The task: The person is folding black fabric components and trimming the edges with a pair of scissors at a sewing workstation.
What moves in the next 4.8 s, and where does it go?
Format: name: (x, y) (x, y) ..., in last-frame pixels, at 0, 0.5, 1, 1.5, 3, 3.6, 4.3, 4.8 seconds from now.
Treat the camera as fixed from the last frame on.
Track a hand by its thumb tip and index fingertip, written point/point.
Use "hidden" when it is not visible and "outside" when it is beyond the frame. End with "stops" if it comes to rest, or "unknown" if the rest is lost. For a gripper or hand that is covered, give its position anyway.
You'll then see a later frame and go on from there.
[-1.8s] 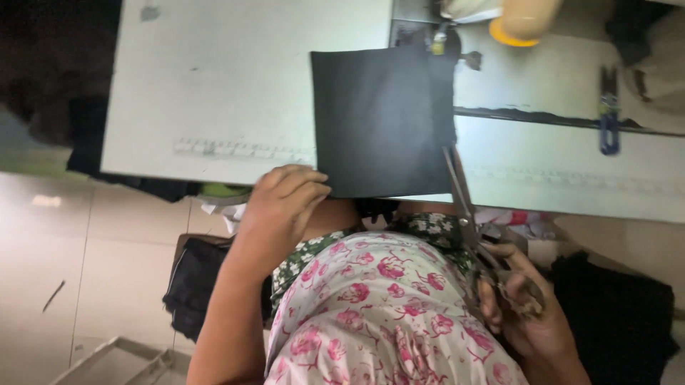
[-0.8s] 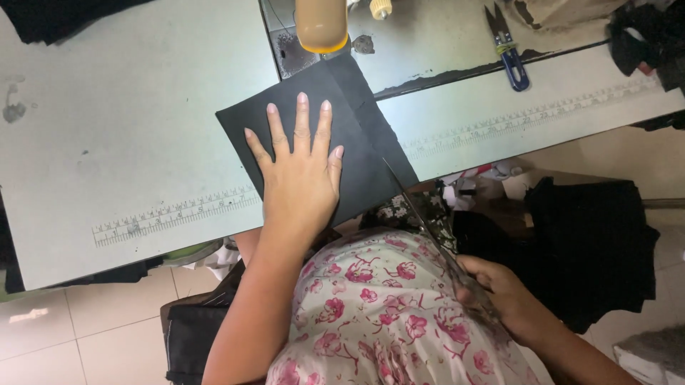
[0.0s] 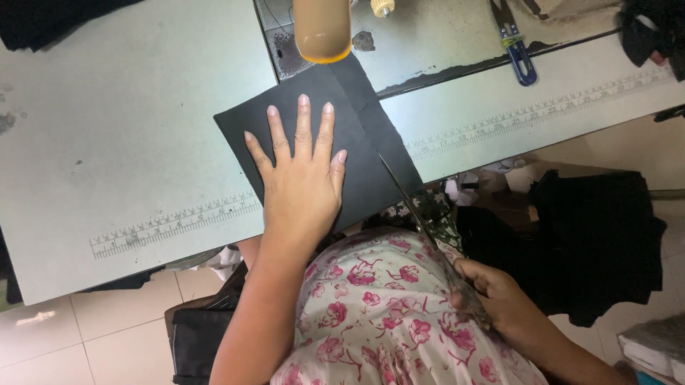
large metal tailor's scissors: (442, 259) (439, 249) (434, 252) (428, 241) (420, 233) (420, 226) stops
black fabric square (template): (310, 148) (318, 154) (318, 160) (321, 165) (324, 174) (328, 178) (333, 182) (335, 182)
black fabric square: (378, 126) (388, 129) (388, 133) (390, 139) (395, 143) (401, 147) (409, 155) (409, 154)
left hand: (343, 154)/(329, 108) (349, 160)/(337, 114) (348, 162)/(336, 116) (353, 169)/(342, 123) (380, 178)/(343, 114) (387, 192)/(353, 126) (388, 202)/(368, 142) (388, 202)/(368, 145)
right hand: (446, 292)/(451, 296) (448, 279)/(428, 268) (440, 294)/(447, 295) (437, 283)/(443, 288) (431, 267)/(432, 278) (432, 260)/(430, 272) (437, 256)/(424, 275) (429, 261)/(432, 274)

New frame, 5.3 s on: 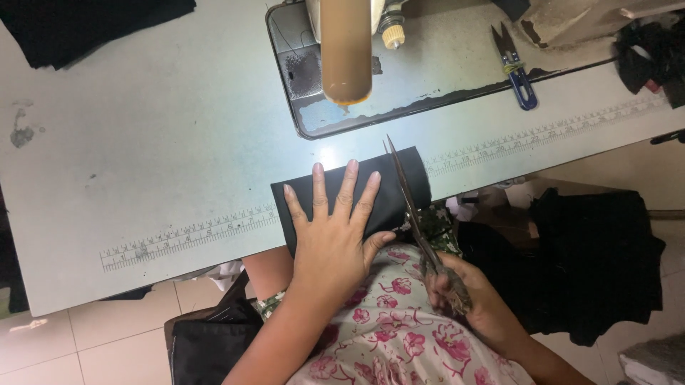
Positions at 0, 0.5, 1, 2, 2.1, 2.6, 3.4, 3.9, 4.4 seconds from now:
large metal tailor's scissors: (424, 242) (428, 240) (434, 242) (515, 69) (511, 64) (481, 69) stops
black fabric square (template): (340, 205) (345, 209) (348, 213) (104, 146) (104, 139) stops
black fabric square: hidden hidden hidden hidden hidden outside (333, 172) (338, 166) (306, 192)
left hand: (395, 233)/(378, 175) (399, 247)/(383, 186) (403, 255)/(388, 194) (132, 111)/(130, 76) (94, 46)/(105, 28) outside (361, 169)/(355, 125) (168, 151)/(174, 138) (334, 179)/(316, 145)
right hand: (433, 276)/(418, 274) (438, 271)/(426, 281) (444, 271)/(435, 289) (517, 112)/(539, 95) (537, 102)/(536, 85) (451, 112)/(457, 104) (383, 145)/(371, 121) (358, 151)/(358, 108) (368, 230)/(385, 232)

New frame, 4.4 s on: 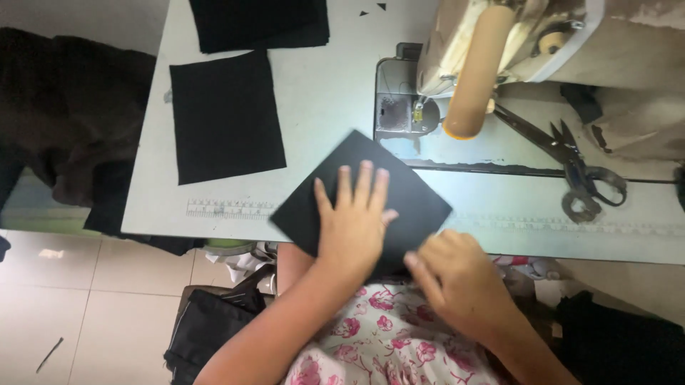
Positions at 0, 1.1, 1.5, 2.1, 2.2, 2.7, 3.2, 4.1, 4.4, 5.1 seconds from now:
black fabric square (template): (227, 117) (245, 119) (239, 119) (243, 115) (240, 114) (259, 124) (383, 195) (380, 194) (384, 195) (375, 190)
black fabric square: (361, 212) (392, 194) (396, 201) (396, 201) (396, 201) (396, 201) (396, 201) (396, 201) (398, 201) (393, 193)
left hand: (389, 208)/(384, 175) (194, 96)/(182, 94) (197, 95)/(189, 94) (200, 88)/(182, 83) (200, 93)/(160, 69) (231, 78)/(249, 25) (343, 195)/(343, 147) (332, 207)/(318, 171) (334, 207)/(332, 178) (378, 198)/(378, 159)
right hand: (410, 257)/(423, 264) (398, 194)/(401, 155) (273, 93)/(275, 78) (270, 87)/(272, 68) (273, 88)/(273, 65) (293, 76)/(248, 87) (416, 214)/(426, 171) (412, 210)/(423, 175) (411, 210)/(421, 176) (572, 205)/(576, 182)

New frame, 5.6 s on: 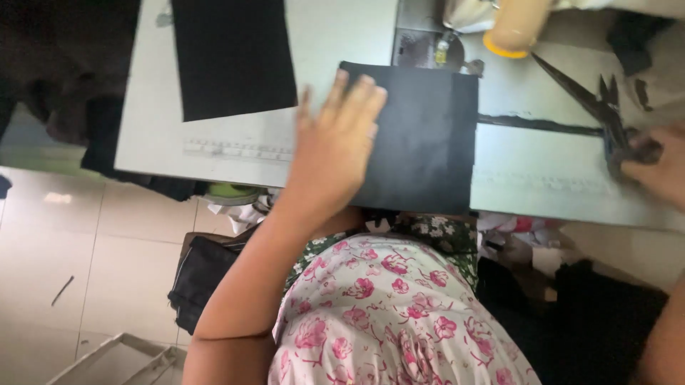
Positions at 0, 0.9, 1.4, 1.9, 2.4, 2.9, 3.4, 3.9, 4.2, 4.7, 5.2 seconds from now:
large metal tailor's scissors: (608, 118) (471, 275) (468, 269) (468, 261) (466, 255) (463, 257) (460, 254) (463, 246) (461, 248) (465, 242) (465, 238)
black fabric square (template): (396, 139) (405, 132) (405, 131) (407, 141) (407, 148) (405, 154) (407, 160) (407, 163) (406, 163) (407, 170) (405, 170)
black fabric square: (412, 139) (421, 136) (422, 137) (422, 147) (421, 153) (419, 158) (420, 165) (420, 168) (420, 168) (419, 175) (418, 175)
left hand: (360, 130)/(375, 90) (427, 150)/(437, 109) (427, 151)/(438, 112) (429, 162)/(440, 121) (428, 168)/(441, 127) (437, 150)/(440, 114) (444, 151)/(453, 107) (459, 168)/(462, 115) (453, 163)/(458, 114) (449, 171)/(456, 122) (449, 177)/(456, 127)
right hand: (613, 164)/(635, 151) (469, 311)/(453, 283) (456, 306)/(452, 302) (461, 292)/(442, 284) (458, 287)/(445, 291) (449, 294)/(449, 294) (447, 291)/(452, 299) (461, 281)/(440, 281) (451, 286)/(440, 279) (457, 275)/(443, 280) (459, 274)/(444, 278)

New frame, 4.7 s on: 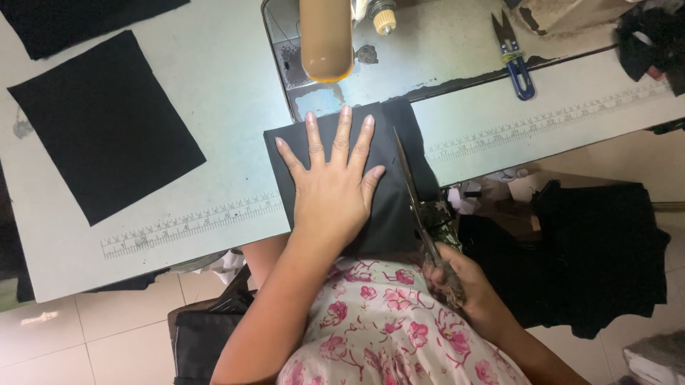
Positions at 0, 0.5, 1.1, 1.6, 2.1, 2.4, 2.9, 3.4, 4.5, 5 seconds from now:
large metal tailor's scissors: (425, 233) (424, 229) (423, 227) (423, 226) (423, 219) (419, 199) (420, 188) (420, 185) (504, 108) (505, 97)
black fabric square (template): (342, 184) (341, 185) (342, 183) (343, 186) (346, 186) (343, 171) (348, 169) (351, 176) (299, 143) (299, 139)
black fabric square: (362, 179) (360, 179) (362, 178) (363, 180) (365, 179) (360, 166) (365, 164) (366, 172) hidden hidden
narrow black fabric strip: hidden hidden hidden hidden hidden (422, 145) (427, 145) (426, 153) (413, 158) hidden
left hand: (384, 169)/(370, 120) (385, 176)/(371, 126) (388, 184)/(371, 132) (390, 189)/(374, 137) (391, 189)/(375, 136) (392, 128)/(376, 112) (392, 111)/(386, 120) (397, 122)/(384, 134) (301, 97)/(309, 78) (230, 103)/(221, 91)
right hand: (430, 267)/(422, 273) (432, 264)/(422, 270) (427, 265)/(423, 272) (427, 268)/(425, 272) (427, 262)/(431, 265) (422, 248)/(423, 241) (420, 238)/(416, 231) (416, 237)/(414, 232) (495, 155)/(517, 132) (434, 148)/(449, 155)

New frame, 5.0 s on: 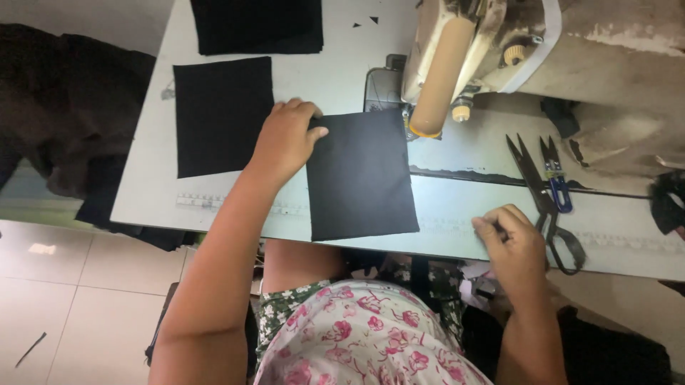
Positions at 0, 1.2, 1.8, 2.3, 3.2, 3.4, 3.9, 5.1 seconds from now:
large metal tailor's scissors: (544, 203) (544, 203) (544, 203) (544, 203) (544, 203) (544, 203) (544, 203) (564, 179)
black fabric square (template): (361, 175) (350, 177) (249, 101) (257, 41) (252, 38) (252, 38) (252, 38) (236, 43)
black fabric square: (223, 115) (223, 115) (225, 122) (243, 56) hidden hidden hidden hidden
left hand: (322, 130)/(319, 120) (320, 126)/(318, 124) (220, 92)/(179, 83) (207, 13)/(204, 8) (279, 81)/(293, 62) (278, 77)/(288, 67) (286, 82)/(287, 65) (280, 49)/(260, 27)
right hand: (470, 223)/(481, 234) (423, 229)/(428, 232) (430, 217)/(434, 224) (428, 218)/(433, 227) (428, 218)/(433, 227) (427, 218)/(432, 226) (428, 217)/(433, 226) (565, 198)/(580, 191)

